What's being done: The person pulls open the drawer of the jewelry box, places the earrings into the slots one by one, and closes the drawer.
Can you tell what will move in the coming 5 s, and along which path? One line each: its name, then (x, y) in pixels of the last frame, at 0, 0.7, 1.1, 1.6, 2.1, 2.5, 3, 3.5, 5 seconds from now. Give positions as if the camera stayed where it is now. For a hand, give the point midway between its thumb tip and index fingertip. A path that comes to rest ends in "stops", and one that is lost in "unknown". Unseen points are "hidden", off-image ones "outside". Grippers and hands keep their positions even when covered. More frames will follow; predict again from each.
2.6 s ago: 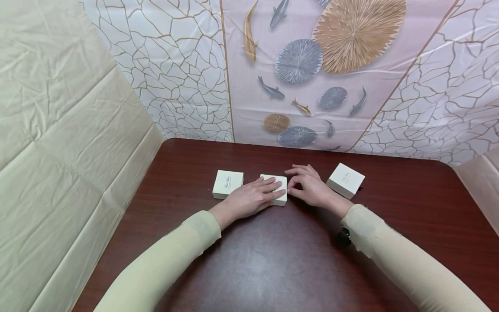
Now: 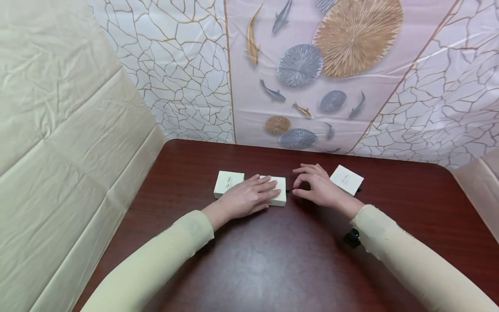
white jewelry box with drawer: (346, 181) (346, 181) (344, 183) (344, 183) (342, 184) (338, 187) (332, 192) (324, 196) (325, 198)
left hand: (279, 198) (277, 203) (277, 211) (275, 225) (273, 230) unknown
right hand: (300, 190) (334, 178) (341, 179) (339, 183) (341, 184) (338, 190) (331, 195) (324, 201) (349, 201)

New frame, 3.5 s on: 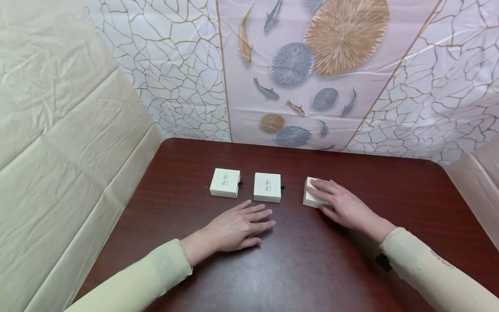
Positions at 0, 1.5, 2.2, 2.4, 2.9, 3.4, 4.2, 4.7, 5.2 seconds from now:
left hand: (273, 232) (299, 229) unknown
right hand: (317, 197) (342, 197) (350, 199) (352, 200) (352, 202) (350, 201) (336, 195) stops

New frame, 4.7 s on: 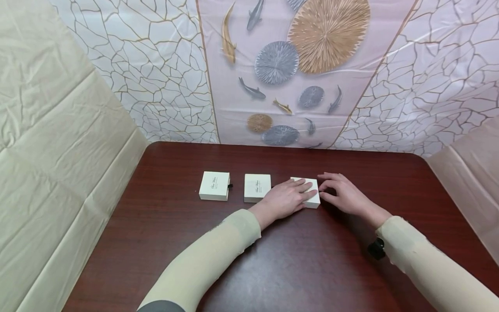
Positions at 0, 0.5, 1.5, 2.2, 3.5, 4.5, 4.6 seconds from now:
right hand: (323, 193) (325, 193) (335, 194) (338, 195) (352, 205) (347, 205) (346, 205)

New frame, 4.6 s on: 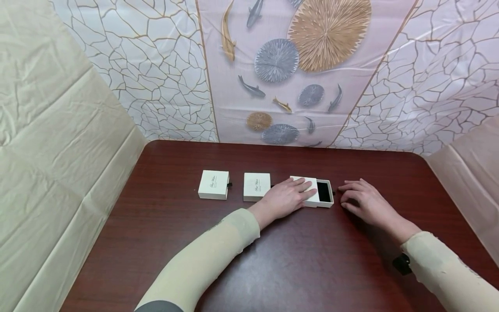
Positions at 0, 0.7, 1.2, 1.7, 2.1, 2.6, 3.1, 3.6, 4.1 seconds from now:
small stud earring: (342, 205) (340, 193) (328, 187) (322, 186) stops
right hand: (346, 204) (345, 194) (333, 188) (326, 187) (325, 188) (325, 189) (326, 187) (327, 186) (338, 189)

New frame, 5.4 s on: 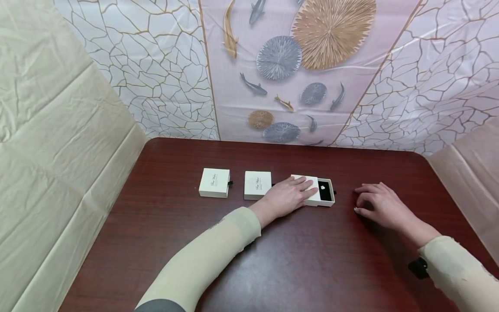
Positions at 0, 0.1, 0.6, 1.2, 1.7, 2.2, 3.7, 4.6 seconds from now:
small stud earring: (356, 209) (355, 209) (352, 206) (344, 200) (337, 193) (330, 193) (325, 194) (324, 194)
right hand: (361, 209) (360, 208) (356, 207) (350, 201) (342, 194) (336, 193) (331, 194) (331, 194)

